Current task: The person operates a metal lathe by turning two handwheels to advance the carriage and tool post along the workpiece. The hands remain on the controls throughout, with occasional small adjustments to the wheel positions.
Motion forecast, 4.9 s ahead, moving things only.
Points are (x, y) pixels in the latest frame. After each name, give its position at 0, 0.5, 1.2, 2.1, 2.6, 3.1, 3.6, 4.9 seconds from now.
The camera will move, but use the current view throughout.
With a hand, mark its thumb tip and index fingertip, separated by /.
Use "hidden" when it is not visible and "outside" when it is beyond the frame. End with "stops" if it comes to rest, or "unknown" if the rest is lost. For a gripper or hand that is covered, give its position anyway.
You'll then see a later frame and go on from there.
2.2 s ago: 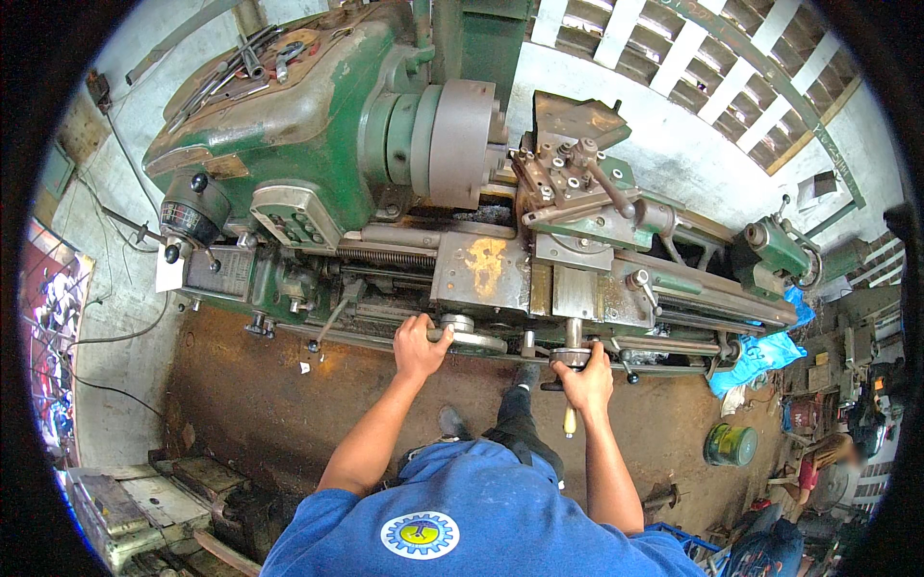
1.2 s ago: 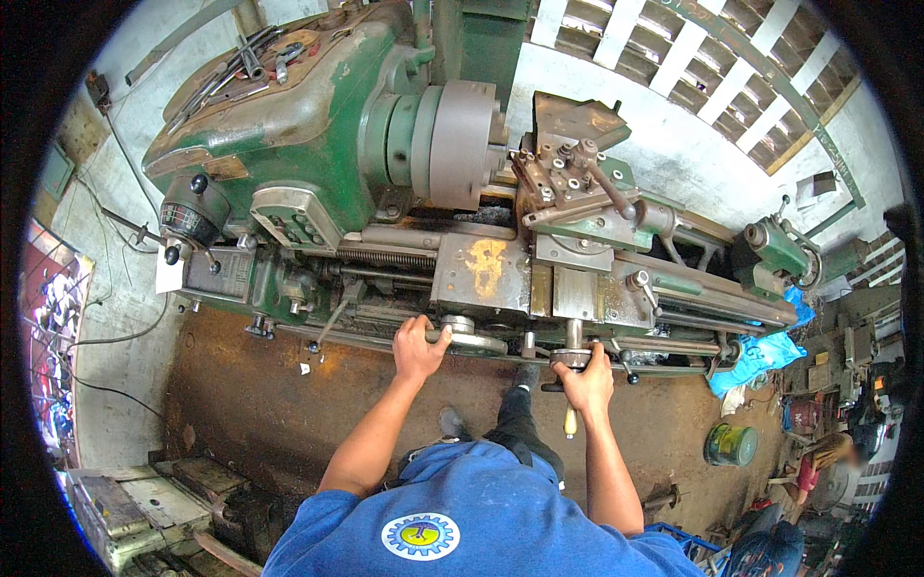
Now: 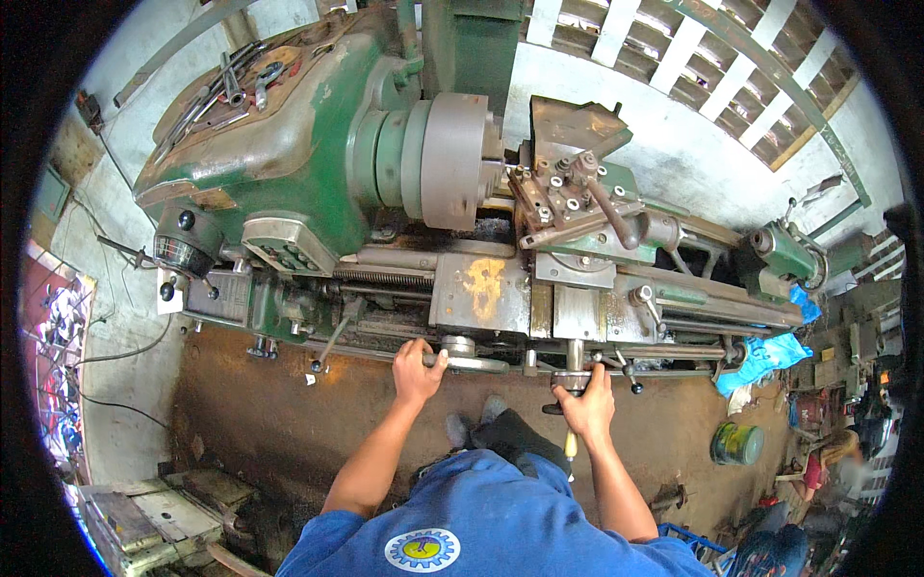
left hand: (447, 351)/(427, 352) (442, 360)/(424, 360) (445, 367)/(428, 366) (427, 386)/(402, 355) (419, 384)/(403, 351) stops

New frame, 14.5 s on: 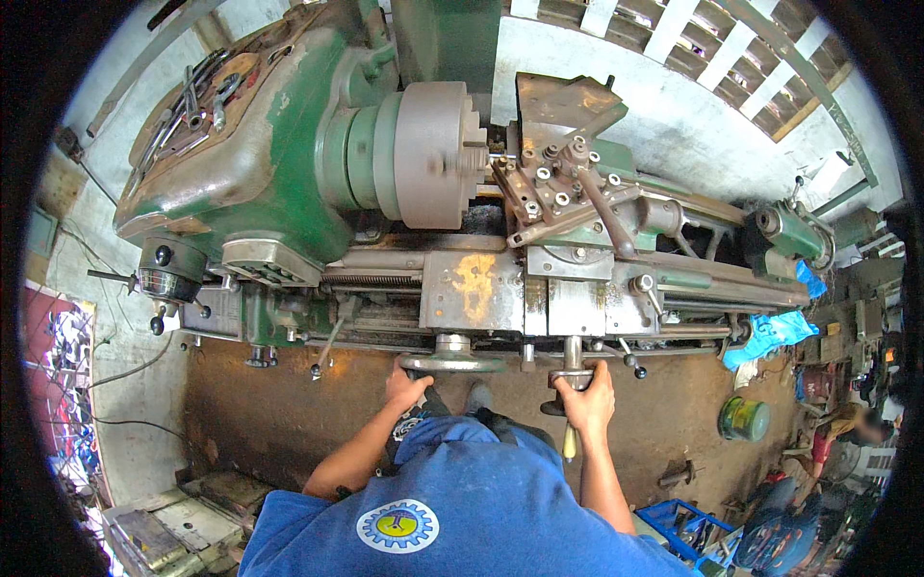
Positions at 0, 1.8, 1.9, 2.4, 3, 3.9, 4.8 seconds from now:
left hand: (427, 379)/(402, 353) (446, 353)/(422, 366) (447, 352)/(424, 363) (446, 348)/(424, 360) (444, 347)/(420, 360) stops
right hand: (558, 379)/(589, 368) (581, 365)/(578, 369) (582, 365)/(580, 372) (571, 371)/(583, 365) (580, 383)/(582, 366) (576, 377)/(580, 367) (576, 373)/(580, 366)

